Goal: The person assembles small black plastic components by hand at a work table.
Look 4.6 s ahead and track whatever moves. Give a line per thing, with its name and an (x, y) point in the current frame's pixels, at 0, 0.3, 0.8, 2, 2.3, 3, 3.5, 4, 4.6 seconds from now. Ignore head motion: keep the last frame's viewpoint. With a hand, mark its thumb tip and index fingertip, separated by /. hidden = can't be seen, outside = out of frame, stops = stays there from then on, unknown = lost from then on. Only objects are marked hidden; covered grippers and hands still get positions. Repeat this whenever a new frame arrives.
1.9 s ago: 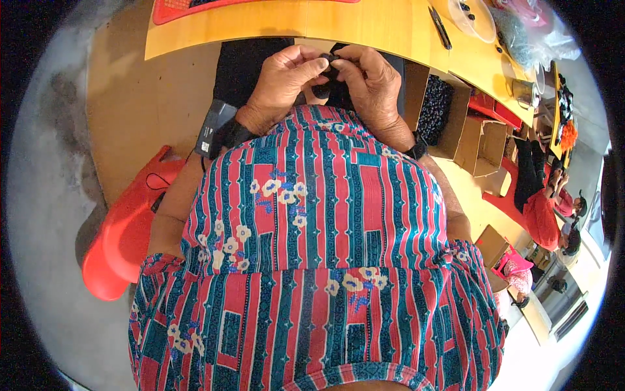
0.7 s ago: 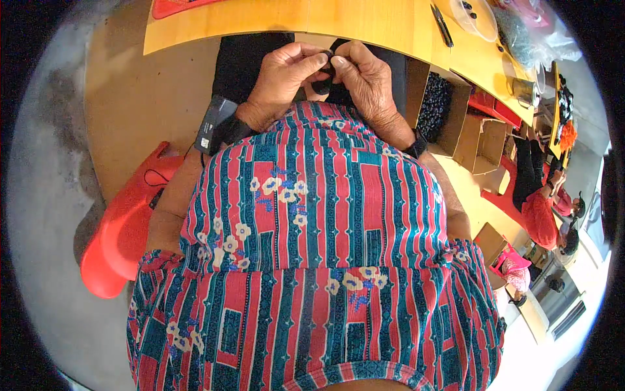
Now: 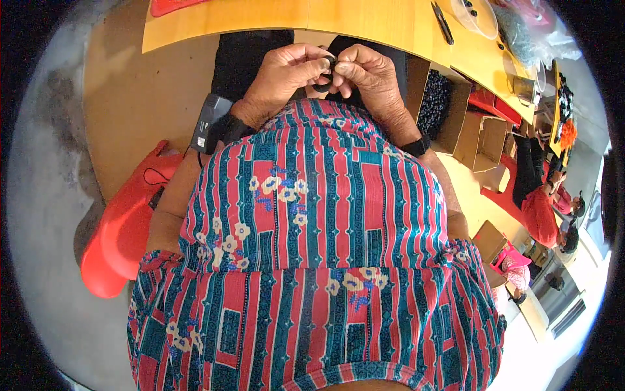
small black plastic component: (330, 65) (332, 64) (330, 66) (324, 77) (329, 79) (328, 72) stops
left hand: (321, 64)/(327, 60) (324, 65)/(328, 60) (324, 64)/(330, 59) (316, 73)/(322, 73) (322, 78)/(325, 82) (315, 64)/(324, 72) (317, 62)/(322, 74) (319, 60)/(331, 72) (317, 60)/(328, 73)
right hand: (339, 64)/(338, 68) (342, 66)/(341, 66) (337, 67)/(338, 67) (330, 77)/(315, 60) (336, 80)/(315, 69) (328, 77)/(320, 63) stops

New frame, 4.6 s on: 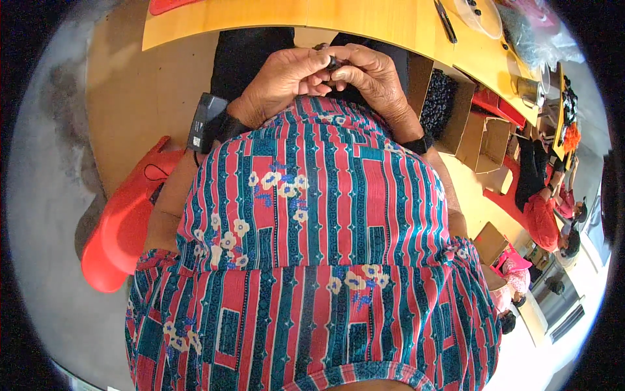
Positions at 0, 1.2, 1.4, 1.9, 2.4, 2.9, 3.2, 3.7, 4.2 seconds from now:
small black plastic component: (334, 64) (324, 55) (323, 55) (320, 56) (324, 59) (328, 72) (327, 72) (327, 64) (324, 64)
left hand: (319, 54)/(331, 68) (312, 54)/(322, 56) (313, 54)/(322, 56) (310, 50)/(320, 56) (315, 57)/(322, 61) (321, 67)/(325, 73) (319, 66)/(321, 77) (337, 81)/(338, 52) (335, 82)/(335, 59)
right hand: (335, 71)/(325, 59) (332, 62)/(337, 56) (332, 64)/(335, 57) (331, 56)/(332, 54) (331, 65)/(334, 61) (331, 80)/(321, 63) (327, 79)/(320, 69) (326, 74)/(325, 60) (324, 75)/(322, 57)

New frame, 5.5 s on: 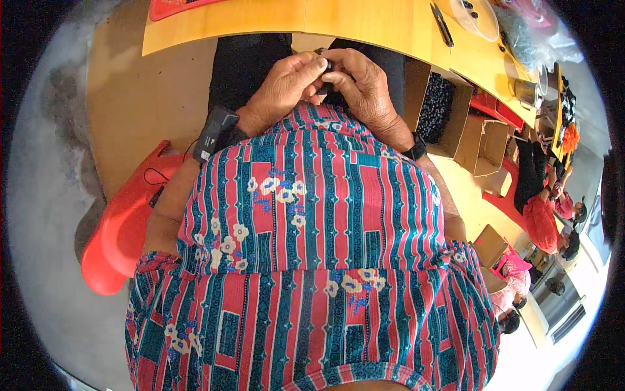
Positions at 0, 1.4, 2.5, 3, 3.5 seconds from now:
left hand: (324, 62)/(330, 70) (316, 64)/(326, 68) (331, 74)/(330, 74) (330, 76)/(329, 74) (326, 67)/(328, 70)
right hand: (323, 78)/(325, 60) (333, 73)/(327, 62) (342, 65)/(330, 58) (340, 66)/(331, 59) (330, 75)/(331, 53)

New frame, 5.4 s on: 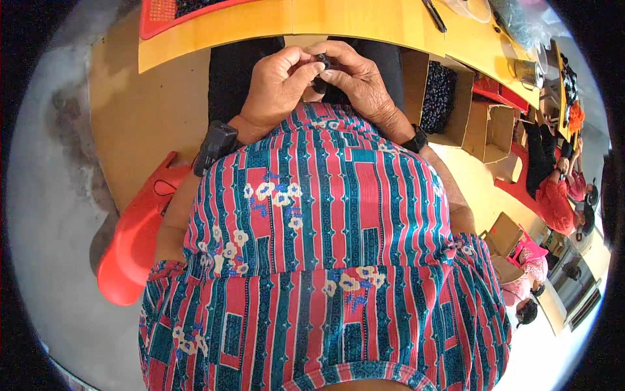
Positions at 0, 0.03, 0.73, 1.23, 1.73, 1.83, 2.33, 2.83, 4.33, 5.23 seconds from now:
left hand: (317, 67)/(317, 67) (317, 66)/(317, 67) (325, 69)/(326, 69) (322, 71)/(321, 70) (323, 71)/(324, 70) (324, 71)/(326, 69) (323, 73)/(322, 75) (325, 74)/(322, 76) (339, 84)/(334, 45) (320, 56)/(325, 60)
right hand: (323, 72)/(313, 52) (323, 72)/(312, 53) (337, 59)/(323, 58) (332, 66)/(322, 58) (324, 81)/(320, 58) (324, 82)/(319, 58) (330, 73)/(322, 62) (333, 67)/(325, 63) (329, 76)/(327, 57) (331, 73)/(330, 50)

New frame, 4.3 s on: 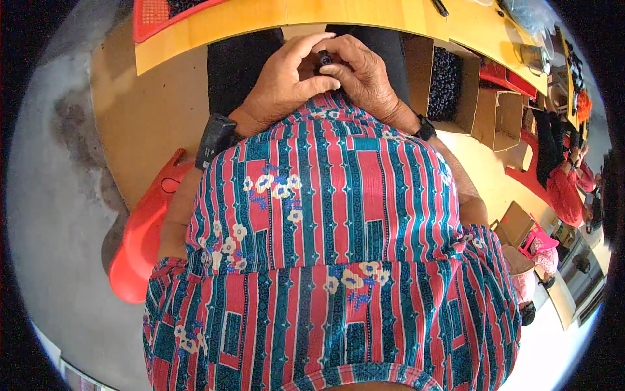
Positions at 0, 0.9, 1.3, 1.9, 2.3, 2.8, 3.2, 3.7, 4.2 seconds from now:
small black plastic component: (325, 60) (326, 55) (325, 62) (327, 53) (328, 56) (331, 52) (331, 45) outside outside
left hand: (336, 76)/(329, 37) (314, 49)/(320, 52) (315, 54)/(321, 56) (316, 57)/(323, 52) (342, 73)/(335, 44) (338, 69)/(335, 48) (324, 55)/(328, 36) (300, 65)/(307, 57) (291, 56)/(299, 47)
right hand: (325, 68)/(322, 49) (327, 66)/(323, 42) (323, 73)/(317, 51) (324, 66)/(322, 44) (328, 65)/(325, 45) (335, 60)/(331, 42) (327, 57)/(332, 41) (418, 1)/outside outside

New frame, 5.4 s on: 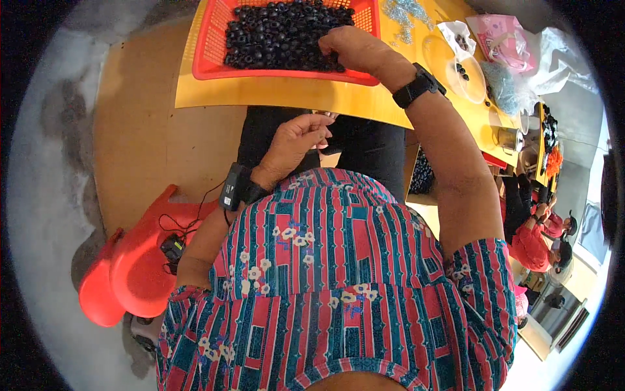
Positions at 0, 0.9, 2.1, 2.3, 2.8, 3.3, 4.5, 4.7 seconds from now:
small black plastic component: hidden (349, 95) (318, 127) (317, 134) (319, 144) (320, 134) (319, 127) (320, 127)
small bunch of metal springs: hidden hidden (391, 28) (391, 28) (394, 25) (387, 47) (393, 73) (393, 73)
left hand: (323, 133)/(331, 122) (315, 120)/(327, 112) (311, 127)/(315, 120) (313, 135)/(316, 129) (315, 145)/(318, 138) (316, 135)/(320, 129) (315, 126)/(319, 120) (315, 127)/(319, 121)
right hand: (339, 54)/(329, 50) (353, 96)/(350, 91) (388, 70)/(375, 71) (394, 33)/(400, 32) (386, 33)/(392, 29) (383, 60)/(387, 54) (386, 90)/(389, 77) (383, 91)/(386, 79)

